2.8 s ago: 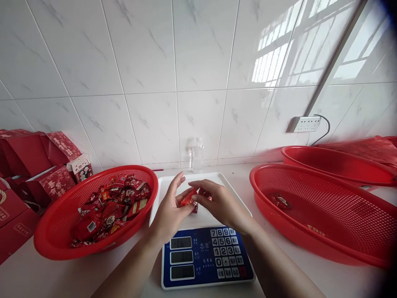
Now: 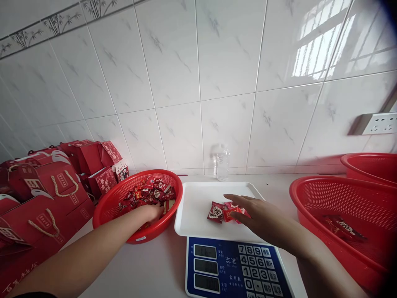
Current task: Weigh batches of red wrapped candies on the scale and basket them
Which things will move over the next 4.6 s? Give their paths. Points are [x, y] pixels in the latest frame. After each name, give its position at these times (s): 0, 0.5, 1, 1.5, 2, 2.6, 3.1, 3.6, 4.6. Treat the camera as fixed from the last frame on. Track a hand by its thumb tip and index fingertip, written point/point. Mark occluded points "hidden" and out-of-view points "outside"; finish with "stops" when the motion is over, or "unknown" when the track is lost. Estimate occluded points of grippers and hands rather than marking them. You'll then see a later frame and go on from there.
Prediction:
red, black and yellow candy packet: hidden hidden hidden [209, 197] [215, 189] [233, 189] [226, 194] stops
small red candy with gold lettering: hidden hidden hidden hidden hidden [198, 189] [207, 197] [235, 220] [235, 220]
right hand: [233, 211]/[224, 197] [232, 212]/[223, 197] [229, 212]/[221, 198] [215, 196]/[212, 196] [224, 186]/[225, 196] [243, 187]/[245, 175] [235, 209]/[227, 206] [232, 195]/[223, 192] [240, 200]/[229, 186]

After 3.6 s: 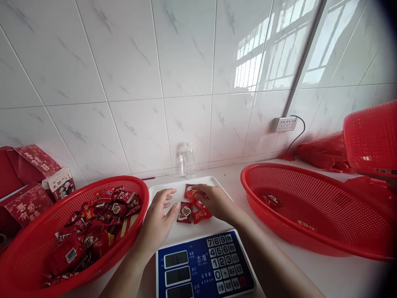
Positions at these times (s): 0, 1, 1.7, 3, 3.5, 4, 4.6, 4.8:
left hand: [178, 202]/[177, 191] [142, 201]/[147, 203] [106, 258]/[114, 244] [111, 232]/[111, 227] [89, 236]/[84, 233] [106, 226]/[105, 218] [105, 213]/[102, 216] [100, 217]/[97, 218]
right hand: [198, 193]/[190, 192] [206, 198]/[195, 185] [204, 204]/[192, 190] [203, 207]/[191, 192] stops

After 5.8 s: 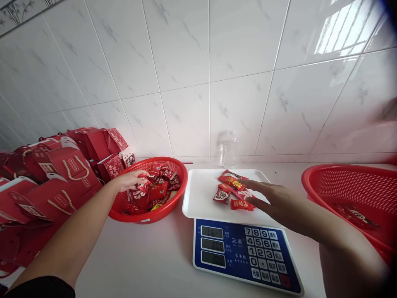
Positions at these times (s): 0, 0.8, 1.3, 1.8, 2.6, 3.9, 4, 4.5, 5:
small red candy with gold lettering: [242, 205] [242, 205] [242, 205] [242, 205] [242, 205] [230, 201] [234, 201] [236, 200] [239, 200]
red candy with white patterned label: hidden hidden [148, 165] [217, 179] [206, 172] [218, 176] [219, 178] [219, 190] [218, 195]
small red and yellow candy: hidden hidden [157, 166] [238, 177] [250, 174] hidden hidden hidden hidden
left hand: [149, 183]/[150, 178] [151, 194]/[150, 191] [161, 169]/[153, 170] [232, 182]/[228, 178] [215, 176]/[202, 162] [215, 183]/[225, 182] [214, 185]/[225, 184] [215, 188]/[225, 189] [226, 199]/[230, 197]
right hand: [245, 194]/[233, 177] [246, 195]/[233, 178] [243, 191]/[231, 176] [241, 176]/[235, 176] [250, 172]/[246, 175] [231, 204]/[220, 200] [232, 205]/[224, 202] [245, 186]/[236, 183] [242, 189]/[228, 185]

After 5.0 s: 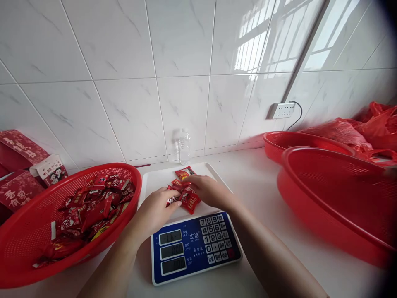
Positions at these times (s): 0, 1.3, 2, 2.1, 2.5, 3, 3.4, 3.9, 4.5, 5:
pinkish-red square candy packet: [200, 192] [200, 192] [200, 195] [200, 196] [200, 197] [199, 202] stops
red, black and yellow candy packet: [185, 174] [194, 181] [189, 183] stops
red candy with white patterned label: [172, 198] [172, 181] [175, 203] [175, 201] [179, 206] stops
left hand: [181, 200]/[185, 196] [176, 185]/[173, 175] [178, 207]/[181, 198] [178, 206]/[181, 195] [176, 197]/[176, 190] [126, 188]/[135, 184] [207, 215]/[206, 202] [90, 186]/[88, 178] unknown
right hand: [194, 185]/[183, 184] [200, 172]/[195, 169] [197, 199]/[191, 196] [197, 199]/[190, 198] [202, 202]/[201, 197] [241, 154]/[236, 132] [196, 192]/[178, 168] [207, 178]/[198, 151] [198, 186]/[191, 158] [193, 189]/[186, 162]

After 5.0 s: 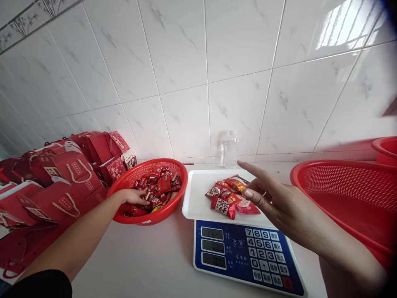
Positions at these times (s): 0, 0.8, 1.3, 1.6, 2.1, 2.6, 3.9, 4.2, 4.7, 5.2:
red candy with white patterned label: [223, 207] [223, 207] [223, 207] [223, 207] [223, 207] [223, 207] [223, 207] [221, 197] [259, 171] [367, 207]
bunch of dark red and white candy packets: hidden hidden hidden hidden hidden [139, 171] [185, 173] [183, 172] [184, 173] [188, 173]
right hand: [243, 189]/[236, 163] [241, 190]/[233, 167] [239, 193]/[231, 171] [239, 195]/[231, 173] [240, 194]/[229, 174] [236, 195]/[226, 176] [226, 190]/[224, 179] [221, 206]/[218, 194] [262, 177]/[256, 169] [273, 198]/[270, 189]

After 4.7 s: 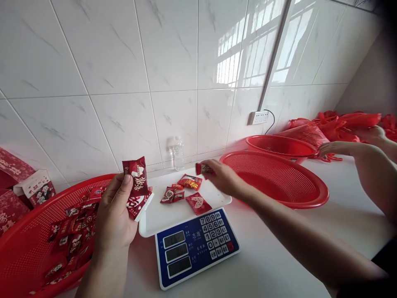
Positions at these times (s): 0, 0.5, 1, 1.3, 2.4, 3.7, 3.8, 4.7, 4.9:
dark red candy with round white label: [167, 196] [167, 196] [167, 196] [167, 196] [167, 196] [233, 168] hidden hidden hidden
pinkish-red square candy packet: [198, 203] [198, 203] [192, 195] hidden hidden hidden hidden hidden hidden
red candy with white patterned label: [202, 169] [254, 177] [254, 177] [254, 177] hidden hidden hidden hidden hidden
bunch of dark red and white candy packets: [137, 187] [141, 187] [136, 188] [135, 187] [138, 188] [152, 189] [156, 189] [83, 227] [94, 220]
left hand: [133, 173]/[133, 177] [136, 173]/[138, 178] [130, 174]/[129, 177] [129, 173]/[132, 176] [134, 174]/[134, 179] [152, 177]/[154, 177] [158, 178]/[160, 179] [94, 230]/[87, 222] [100, 230]/[92, 214]
right hand: [205, 173]/[200, 168] [213, 187]/[210, 181] [191, 195]/[183, 184] [169, 200]/[171, 182] [228, 154]/[230, 155] [233, 166]/[229, 163] [228, 172]/[224, 165] [200, 182]/[193, 170] [199, 181]/[192, 169]

